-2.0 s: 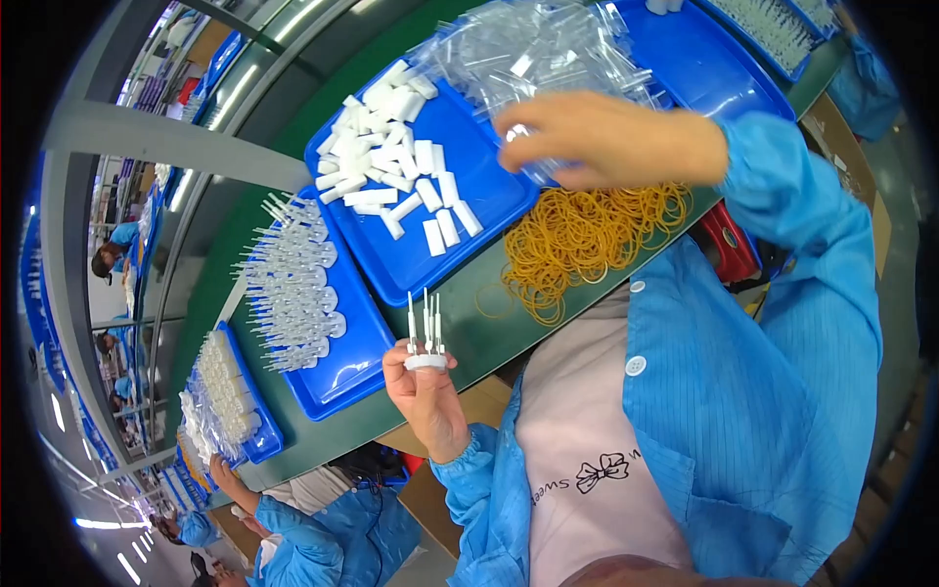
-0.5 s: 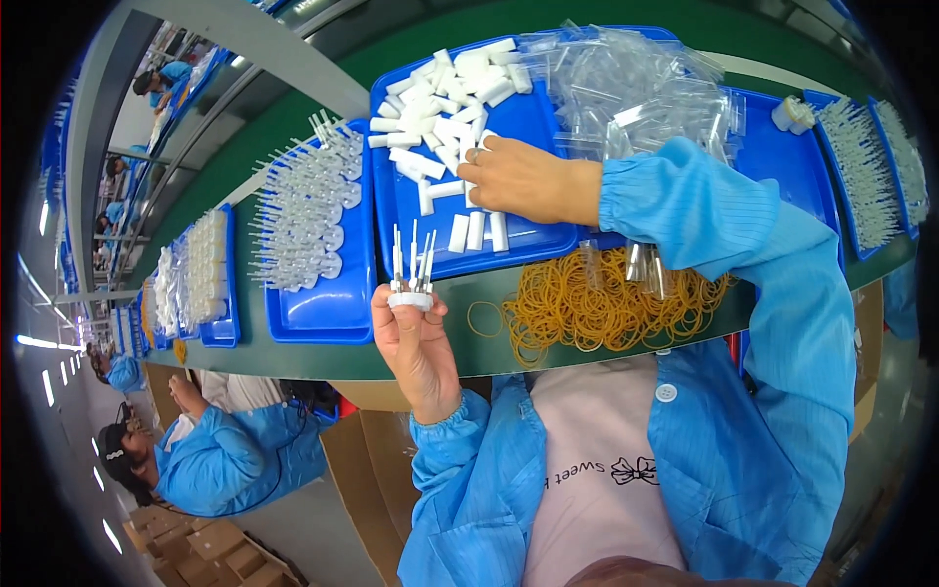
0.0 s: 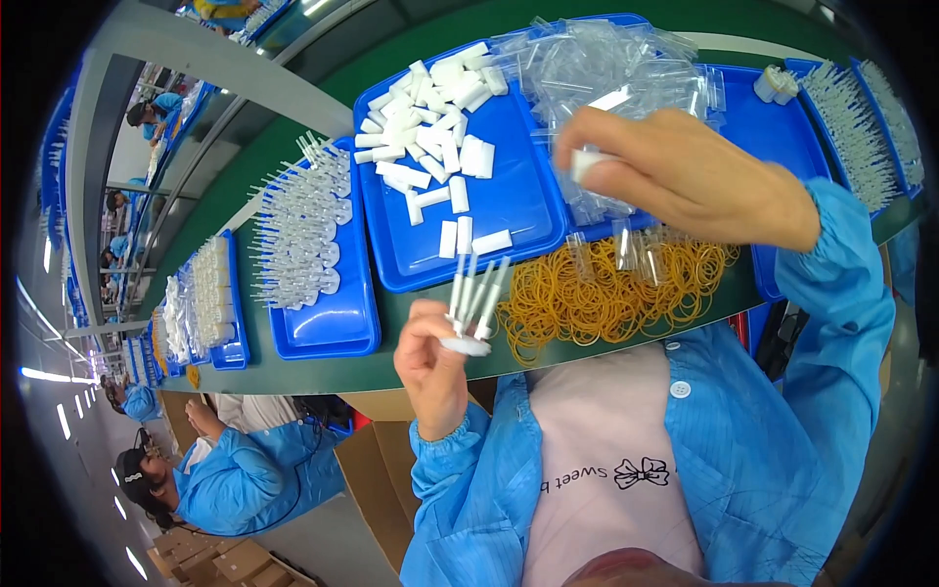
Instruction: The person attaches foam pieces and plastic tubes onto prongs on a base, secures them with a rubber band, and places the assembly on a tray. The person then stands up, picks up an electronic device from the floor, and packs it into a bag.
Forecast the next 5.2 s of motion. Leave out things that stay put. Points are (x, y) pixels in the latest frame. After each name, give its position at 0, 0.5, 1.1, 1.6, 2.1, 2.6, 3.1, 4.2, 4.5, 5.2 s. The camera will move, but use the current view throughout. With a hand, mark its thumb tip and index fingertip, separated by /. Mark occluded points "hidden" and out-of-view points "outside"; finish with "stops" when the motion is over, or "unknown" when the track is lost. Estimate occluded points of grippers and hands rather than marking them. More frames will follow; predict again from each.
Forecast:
white pronged base: (469, 332) (582, 345) (607, 343) (611, 342) (612, 343) (606, 352) (591, 345) (467, 338) (501, 331) (512, 325)
white foam piece: (590, 164) (690, 236) (677, 266) (662, 289) (648, 315) (625, 317) (613, 337) (481, 316) (514, 307) (530, 306)
white foam piece: hidden hidden hidden hidden hidden hidden hidden (503, 183) (512, 221) (523, 251)
left hand: (461, 339)/(454, 337) (569, 352)/(565, 343) (598, 354)/(601, 338) (602, 354)/(606, 336) (605, 354)/(598, 329) (595, 363)/(592, 340) (584, 349)/(585, 332) (458, 349)/(451, 336) (493, 337)/(489, 327) (509, 336)/(512, 328)
right hand: (590, 179)/(584, 167) (680, 236)/(672, 258) (696, 237)/(665, 247) (681, 258)/(672, 260) (659, 299)/(667, 296) (654, 313)/(648, 295) (635, 333)/(637, 321) (469, 177)/(481, 171) (490, 194)/(503, 221) (521, 235)/(512, 234)

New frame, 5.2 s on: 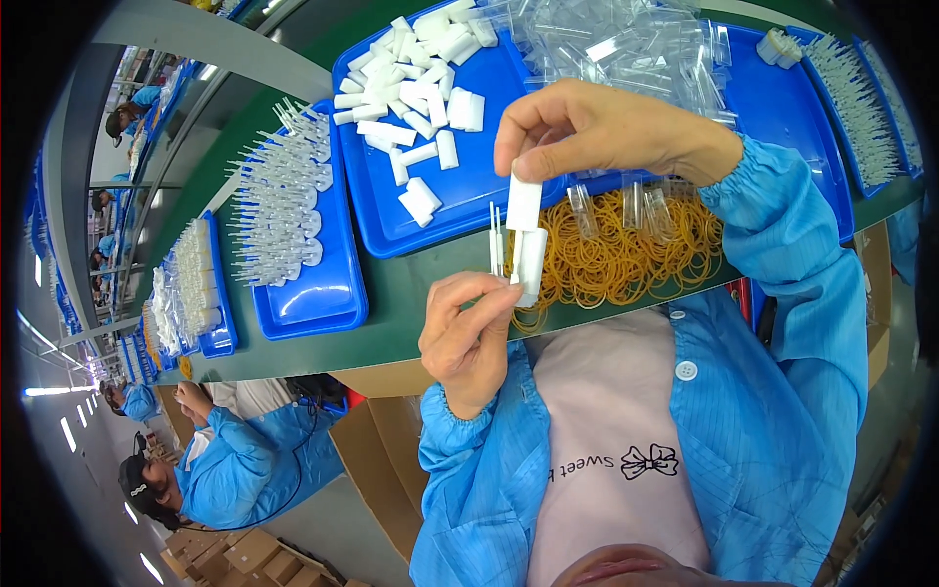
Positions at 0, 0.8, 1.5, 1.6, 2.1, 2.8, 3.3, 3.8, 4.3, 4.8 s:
white pronged base: (514, 286) (436, 278) (499, 297) (473, 297) (443, 310) (508, 288) (511, 286) (515, 310) (550, 297) (515, 294)
white foam piece: (533, 264) (453, 250) (518, 267) (491, 267) (458, 282) (528, 257) (531, 253) (540, 281) hidden hidden
white foam piece: (524, 201) (436, 247) (503, 265) (473, 263) (441, 280) (519, 257) (522, 253) (529, 283) hidden hidden
white foam piece: hidden hidden hidden hidden (482, 186) (485, 150) (490, 157) (517, 219) (554, 268) (531, 266)
clear plastic tube: hidden hidden hidden hidden hidden hidden hidden (559, 149) (572, 195) (563, 191)
left hand: (510, 298)/(513, 290) (421, 293)/(398, 268) (490, 310)/(478, 296) (466, 314)/(453, 296) (429, 327)/(421, 309) (510, 302)/(504, 293) (509, 299)/(506, 291) (515, 317)/(509, 325) (545, 305)/(505, 256) (519, 301)/(482, 266)
right hand: (522, 182)/(511, 183) (569, 226)/(562, 191) (552, 113)/(529, 123) (497, 115)/(472, 118) (486, 170)/(485, 168) (468, 127)/(450, 140) (483, 134)/(462, 151) (522, 186)/(509, 203) (547, 254)/(551, 251) (537, 249)/(538, 249)

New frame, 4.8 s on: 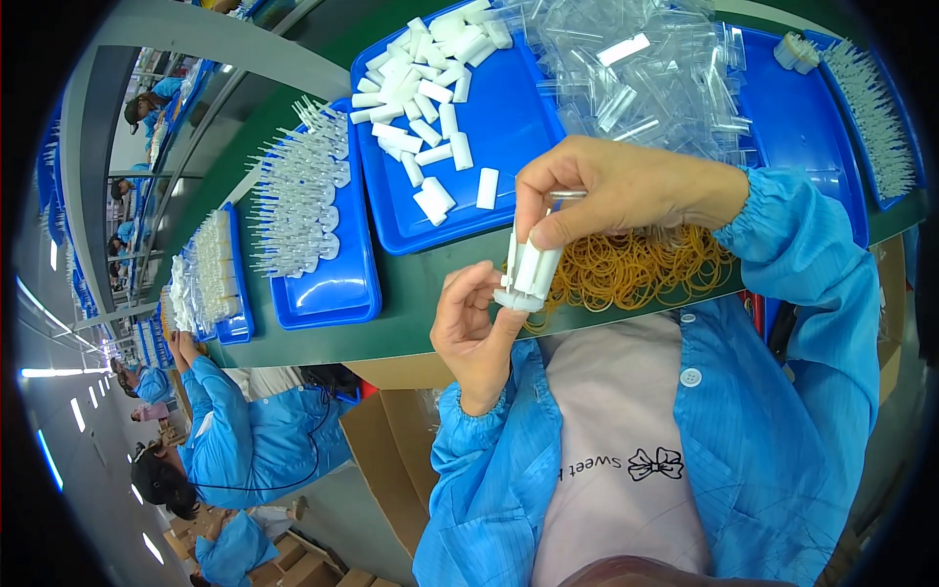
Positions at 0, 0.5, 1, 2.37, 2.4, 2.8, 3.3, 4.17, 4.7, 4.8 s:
white pronged base: (519, 295) (490, 274) (493, 274) (533, 310) (534, 309) (521, 313) (511, 324) (515, 310) (504, 311) (503, 309)
white foam piece: (536, 269) (489, 244) (502, 247) hidden hidden hidden hidden hidden hidden hidden
white foam piece: (520, 171) (512, 166) (505, 162) (534, 273) (536, 272) (524, 282) (512, 303) (506, 285) (494, 285) (492, 284)
clear plastic tube: (568, 197) hidden hidden hidden hidden (545, 192) (532, 224) hidden hidden hidden
left hand: (524, 302)/(489, 267) (497, 289)/(469, 281) (483, 285)/(470, 271) (523, 319)/(512, 310) (525, 319)/(512, 308) (524, 318)/(475, 296) (515, 322)/(467, 300) (507, 319)/(499, 313) (496, 319)/(487, 313) (493, 318)/(485, 312)
right hand: (540, 253)/(543, 252) (523, 178)/(511, 161) (503, 151)/(494, 141) (536, 249)/(541, 249) (538, 250)/(542, 247) (528, 254)/(532, 248) (514, 286)/(520, 280) (494, 200)/(459, 183) (507, 179)/(500, 169) (502, 174)/(499, 163)

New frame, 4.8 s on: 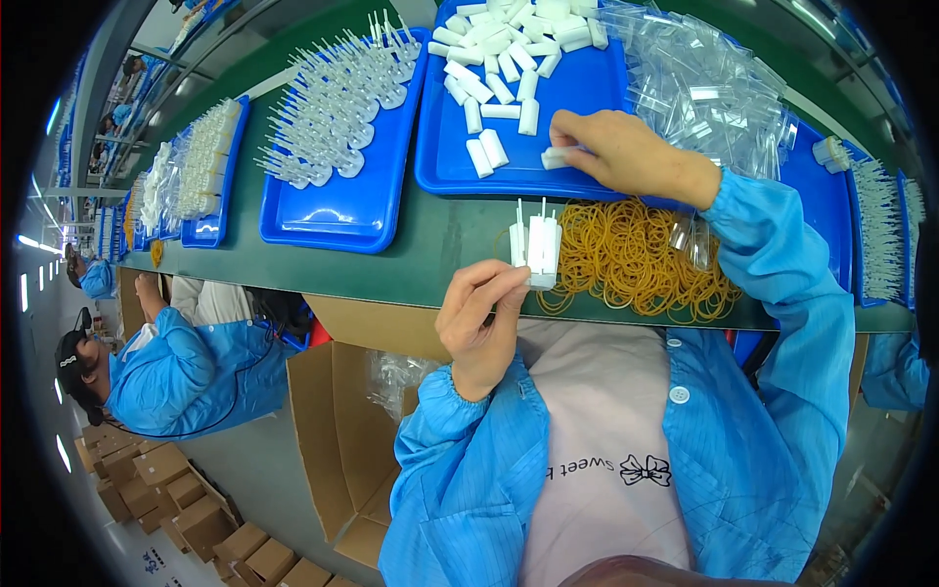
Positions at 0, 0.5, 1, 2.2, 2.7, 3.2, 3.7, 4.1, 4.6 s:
white pronged base: (538, 276) (560, 281) (566, 283) (586, 290) (588, 288) (592, 272) (582, 262) (587, 259) (598, 280)
white foam piece: (541, 245) (571, 251) (578, 253) hidden hidden hidden hidden hidden hidden
white foam piece: (558, 157) (568, 181) (565, 189) (594, 268) (595, 267) (595, 264) hidden hidden hidden
clear plastic tube: hidden hidden hidden hidden (625, 209) (663, 234) (704, 264) (737, 292) (694, 268)
left hand: (524, 282)/(520, 272) (544, 287)/(548, 278) (550, 290)/(554, 281) (572, 301)/(572, 288) (577, 298)/(572, 279) (597, 279)/(555, 188) (541, 236)/(574, 200) (598, 266)/(573, 209) (610, 298)/(591, 258)
right hand: (565, 152)/(566, 141) (557, 153)/(562, 169) (547, 160)/(562, 173) (598, 250)/(607, 249) (598, 245)/(612, 242) (594, 231)/(586, 201) (718, 227)/(674, 206) (705, 299)/(711, 254) (666, 282)/(688, 256)

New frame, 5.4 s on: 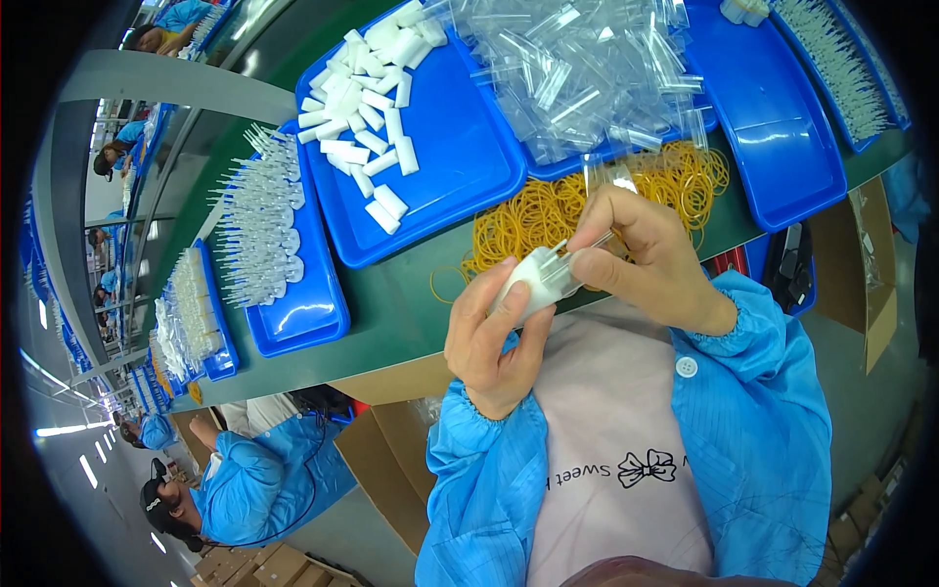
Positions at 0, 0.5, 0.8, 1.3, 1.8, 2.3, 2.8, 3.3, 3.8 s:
white pronged base: (525, 291) (527, 291) (535, 289) (538, 262) (537, 255) (536, 273) (545, 259) (502, 257) (501, 264)
clear plastic tube: (578, 261) (588, 259) (584, 257) (611, 219) (610, 218) (593, 261) (585, 255) (529, 239) (528, 247)
left hand: (545, 304)/(518, 286) (542, 300)/(536, 280) (553, 299)/(536, 274) (549, 298)/(509, 247) (542, 274)/(514, 229) (553, 299)/(517, 253) (556, 285)/(527, 237) (492, 265)/(479, 227) (493, 273)/(481, 235)
right hand: (574, 269)/(581, 252) (575, 268)/(584, 255) (573, 259)/(581, 252) (610, 206)/(612, 207) (635, 211)/(622, 175) (622, 259)/(633, 236) (613, 252)/(618, 229) (695, 144)/(712, 116) (706, 150)/(711, 106)

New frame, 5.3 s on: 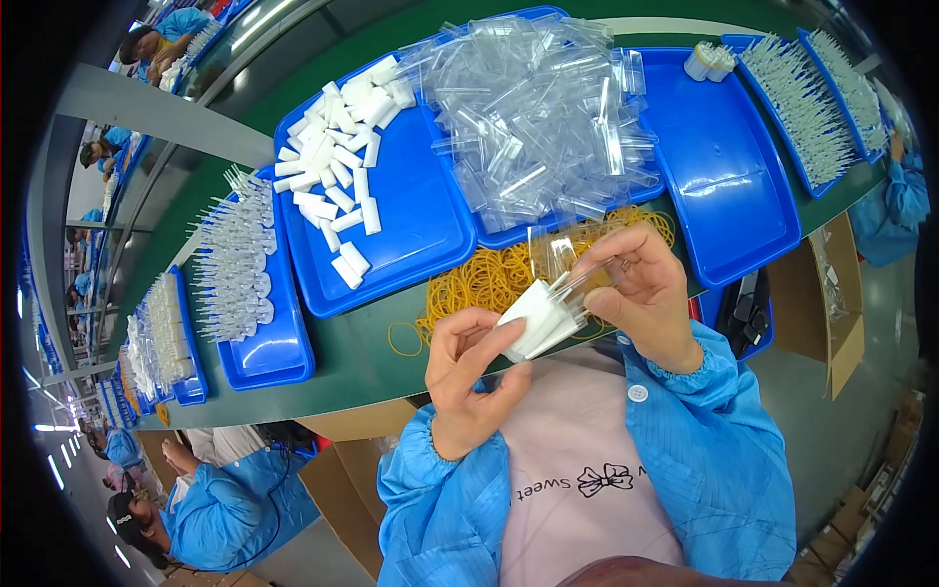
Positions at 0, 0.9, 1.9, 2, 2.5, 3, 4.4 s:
white pronged base: (516, 340) (507, 333) (495, 321) (488, 318) (504, 343) (511, 345) (512, 349)
clear plastic tube: (587, 283) (573, 295) (556, 301) (552, 299) (548, 339) (547, 346) (553, 340)
clear plastic tube: (560, 251) (560, 251) (560, 251) (560, 251) (560, 251) (560, 251) (597, 267)
left hand: (521, 364)/(519, 322) (506, 358)/(508, 318) (496, 339)/(469, 288) (494, 337)/(467, 289) (519, 370)/(489, 325) (528, 373)/(498, 328) (526, 373)/(490, 334)
right hand: (585, 303)/(595, 253) (582, 299)/(579, 262) (586, 300)/(584, 264) (586, 298)/(584, 263) (579, 336)/(583, 321) (573, 344)/(575, 331) (600, 268)/(605, 209)

